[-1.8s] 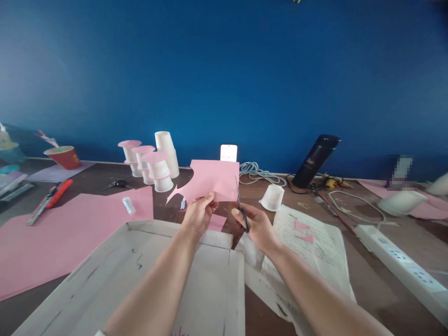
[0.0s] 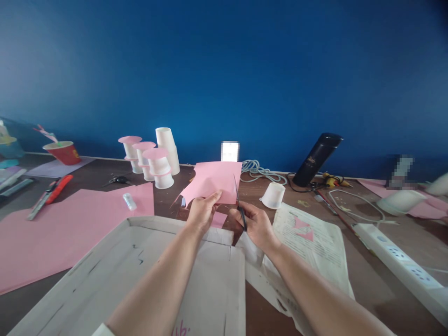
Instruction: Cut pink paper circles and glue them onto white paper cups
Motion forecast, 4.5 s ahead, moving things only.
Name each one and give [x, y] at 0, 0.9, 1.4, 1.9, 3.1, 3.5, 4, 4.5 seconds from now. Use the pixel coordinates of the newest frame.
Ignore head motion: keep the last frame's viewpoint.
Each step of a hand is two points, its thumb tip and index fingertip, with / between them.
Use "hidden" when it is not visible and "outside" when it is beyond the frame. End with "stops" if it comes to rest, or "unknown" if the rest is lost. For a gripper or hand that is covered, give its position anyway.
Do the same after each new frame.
left hand: [225, 191]/[222, 194] [221, 189]/[219, 190] [223, 191]/[218, 194] [225, 194]/[220, 195] [221, 187]/[218, 187] [219, 186]/[212, 182] [222, 192]/[215, 185] [222, 190]/[218, 184]

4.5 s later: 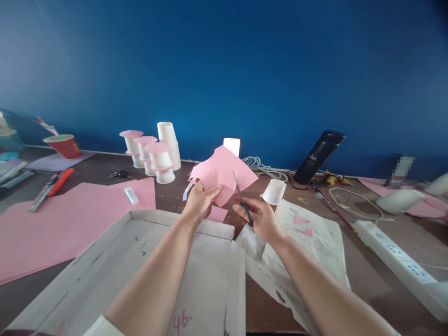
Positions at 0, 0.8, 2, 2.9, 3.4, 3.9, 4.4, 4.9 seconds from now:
right hand: [234, 206]/[231, 200] [234, 207]/[231, 202] [232, 207]/[228, 203] [232, 208]/[228, 204] [231, 207]/[229, 208] [231, 208]/[236, 218] [232, 206]/[230, 211] [234, 208]/[232, 210]

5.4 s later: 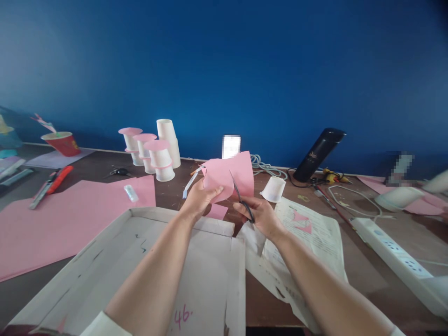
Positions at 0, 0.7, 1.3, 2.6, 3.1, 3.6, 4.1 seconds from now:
right hand: [232, 205]/[235, 211] [233, 202]/[235, 211] [233, 202]/[232, 206] [232, 202]/[229, 201] [233, 200]/[230, 199] [230, 204]/[225, 202] [232, 203]/[228, 198]

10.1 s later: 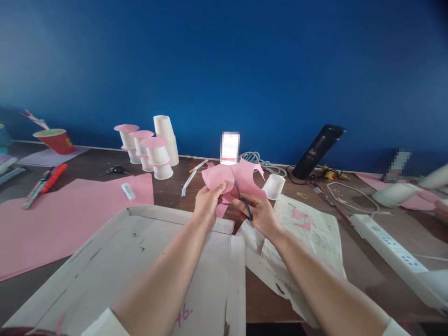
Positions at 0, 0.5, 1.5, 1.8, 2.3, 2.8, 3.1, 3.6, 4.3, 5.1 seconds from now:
right hand: [232, 201]/[230, 200] [231, 201]/[229, 198] [234, 198]/[237, 208] [234, 199]/[235, 206] [232, 200]/[231, 196] stops

